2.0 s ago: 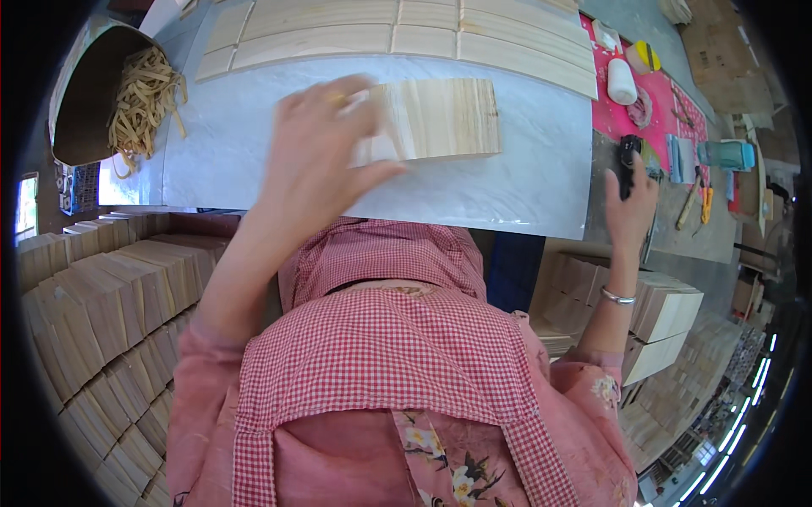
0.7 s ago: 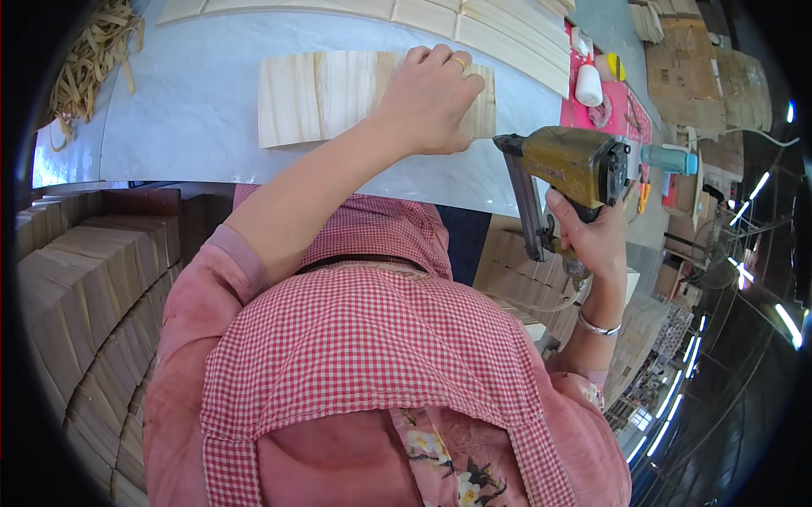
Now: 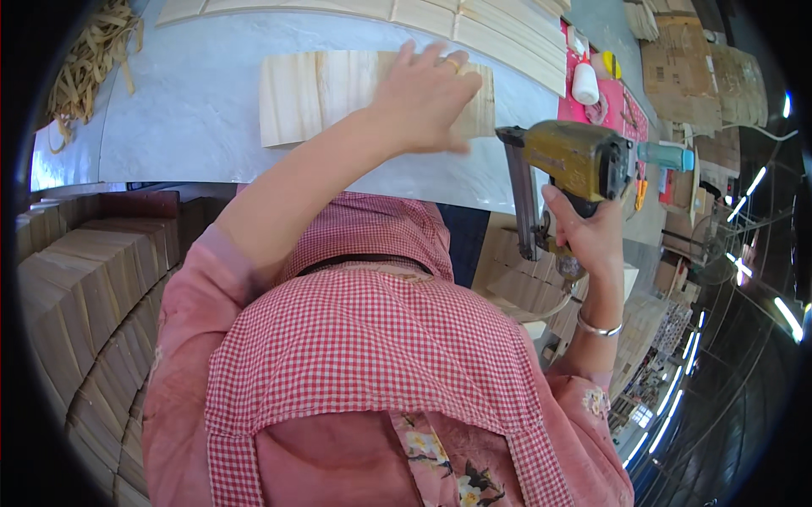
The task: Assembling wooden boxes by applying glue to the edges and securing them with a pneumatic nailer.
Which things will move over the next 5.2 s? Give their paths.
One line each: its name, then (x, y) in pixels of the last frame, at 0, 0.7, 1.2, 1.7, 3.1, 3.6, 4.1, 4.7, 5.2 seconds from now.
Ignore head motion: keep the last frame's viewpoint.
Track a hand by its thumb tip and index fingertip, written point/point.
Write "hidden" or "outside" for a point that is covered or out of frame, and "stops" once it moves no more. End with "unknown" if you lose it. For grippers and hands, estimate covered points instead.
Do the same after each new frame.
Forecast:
shallow rectangular wooden box: (377, 95) (410, 103) (412, 104) (405, 105) (310, 92) (294, 99) (281, 90) (297, 69) (269, 54)
yellow and black pneumatic nailer: (571, 172) (550, 179) (546, 178) (520, 177) (526, 181) (494, 233) (588, 166) stops
left hand: (451, 125)/(461, 83) (341, 141)/(350, 91) (346, 144)/(353, 91) (336, 152)/(329, 110) (318, 201)/(298, 156) (246, 30)/(240, 8) (242, 22)/(238, 3) (253, 4)/outside outside
right hand: (549, 193)/(556, 197) (528, 201)/(538, 196) (521, 197)/(530, 205) (490, 207)/(507, 195) (505, 214)/(518, 197) (476, 254)/(491, 248) (567, 178)/(584, 178) (675, 319)/(671, 319) (672, 362)/(669, 364)

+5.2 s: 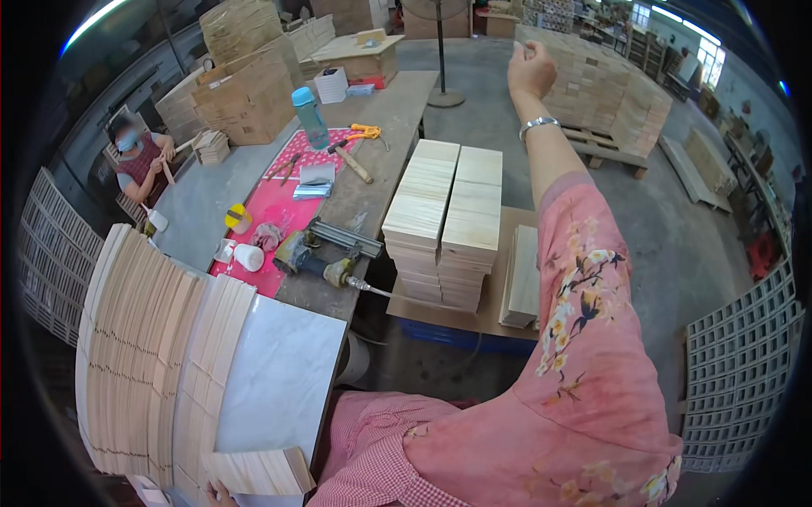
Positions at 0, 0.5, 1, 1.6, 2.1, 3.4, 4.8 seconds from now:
left hand: (207, 463)/(200, 462) (207, 458)/(200, 457) (214, 471)/(208, 470) (217, 479)/(213, 478) (219, 481)/(221, 479) (222, 483)/(224, 479) (259, 503)/(254, 502)
right hand: (518, 46)/(525, 47) (525, 42)/(531, 45) (359, 307)/(362, 303) (324, 428)/(322, 424) (320, 430)/(315, 427) (311, 482)/(290, 479) (314, 471)/(289, 477)

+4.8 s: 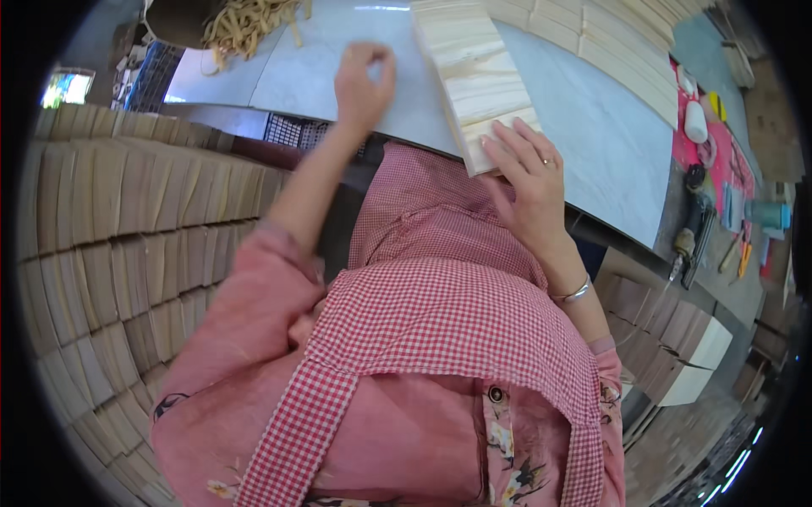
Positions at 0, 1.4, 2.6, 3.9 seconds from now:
left hand: (394, 65)/(395, 59) (426, 8)/(423, 1) (408, 16)/(404, 15) (395, 27)/(396, 14)
right hand: (492, 175)/(486, 141) (498, 171)/(492, 154) (499, 173)/(498, 165) (681, 197)/(696, 193)

